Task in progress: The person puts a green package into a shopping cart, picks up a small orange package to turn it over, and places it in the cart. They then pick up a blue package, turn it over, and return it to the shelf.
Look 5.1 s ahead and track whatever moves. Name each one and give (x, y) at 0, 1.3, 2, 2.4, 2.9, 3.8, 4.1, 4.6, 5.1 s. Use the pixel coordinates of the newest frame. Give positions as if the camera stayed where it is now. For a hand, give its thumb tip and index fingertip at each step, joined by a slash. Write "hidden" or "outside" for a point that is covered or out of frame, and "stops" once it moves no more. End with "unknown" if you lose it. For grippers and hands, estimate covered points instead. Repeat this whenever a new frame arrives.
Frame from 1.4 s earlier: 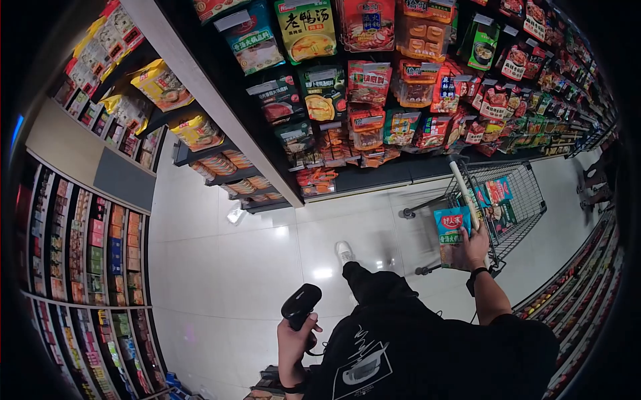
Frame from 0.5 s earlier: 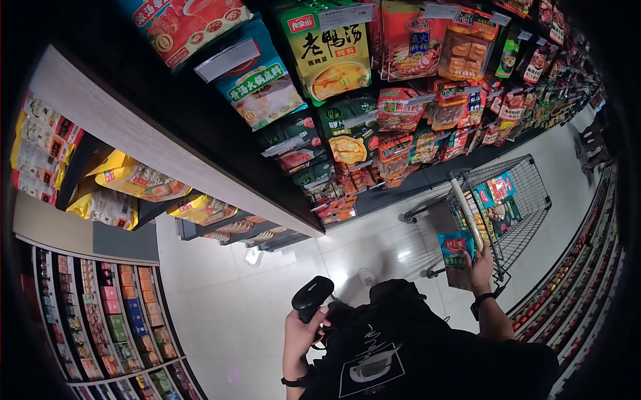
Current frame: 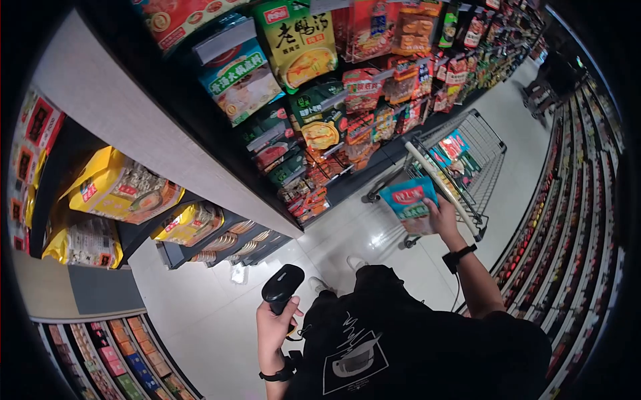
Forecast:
blue soup base package: (412, 205) (401, 205) (371, 201) (369, 194) (300, 126) (249, 103) (259, 106) (279, 135) (288, 96)
black barcode scanner: (282, 287) (377, 261) (328, 261) (323, 267) (293, 296) (252, 314) (237, 304) (235, 292) (268, 239)
left hand: (297, 298)/(293, 296) (388, 273)/(377, 276) (344, 273)/(337, 275) (339, 278)/(332, 278) (312, 302)/(308, 302) (267, 320)/(266, 318) (250, 313)/(249, 311) (247, 303)/(247, 302) (285, 249)/(279, 252)
right hand: (425, 201)/(427, 200) (399, 199)/(382, 203) (390, 178)/(383, 189) (386, 175)/(382, 183) (310, 97)/(306, 104) (247, 66)/(252, 74) (254, 71)/(258, 77) (286, 100)/(287, 105) (302, 67)/(302, 73)

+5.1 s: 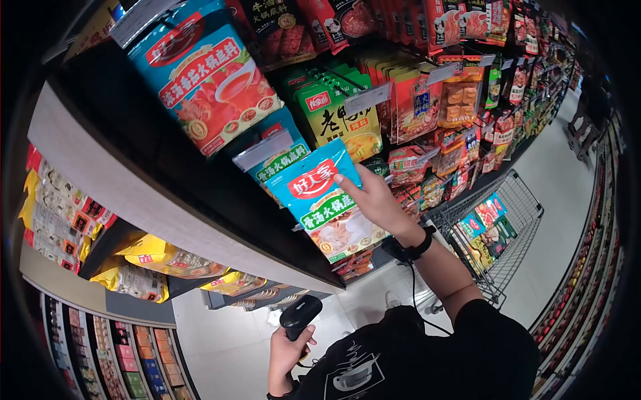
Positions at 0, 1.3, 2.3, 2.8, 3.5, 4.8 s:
blue soup base package: (325, 203) (314, 174) (304, 169) (303, 168) (299, 155) (283, 170)
black barcode scanner: (299, 316) (332, 283) (337, 278) (337, 277) (334, 276) (329, 282)
left hand: (312, 327)/(308, 326) (349, 285)/(352, 295) (355, 279)/(351, 289) (355, 278)/(351, 288) (353, 277)/(349, 287) (348, 283)/(343, 292)
right hand: (338, 177)/(340, 176) (320, 148)/(322, 147) (309, 147)/(306, 143) (309, 146)/(308, 145) (311, 151)/(315, 140) (300, 177)/(282, 144)

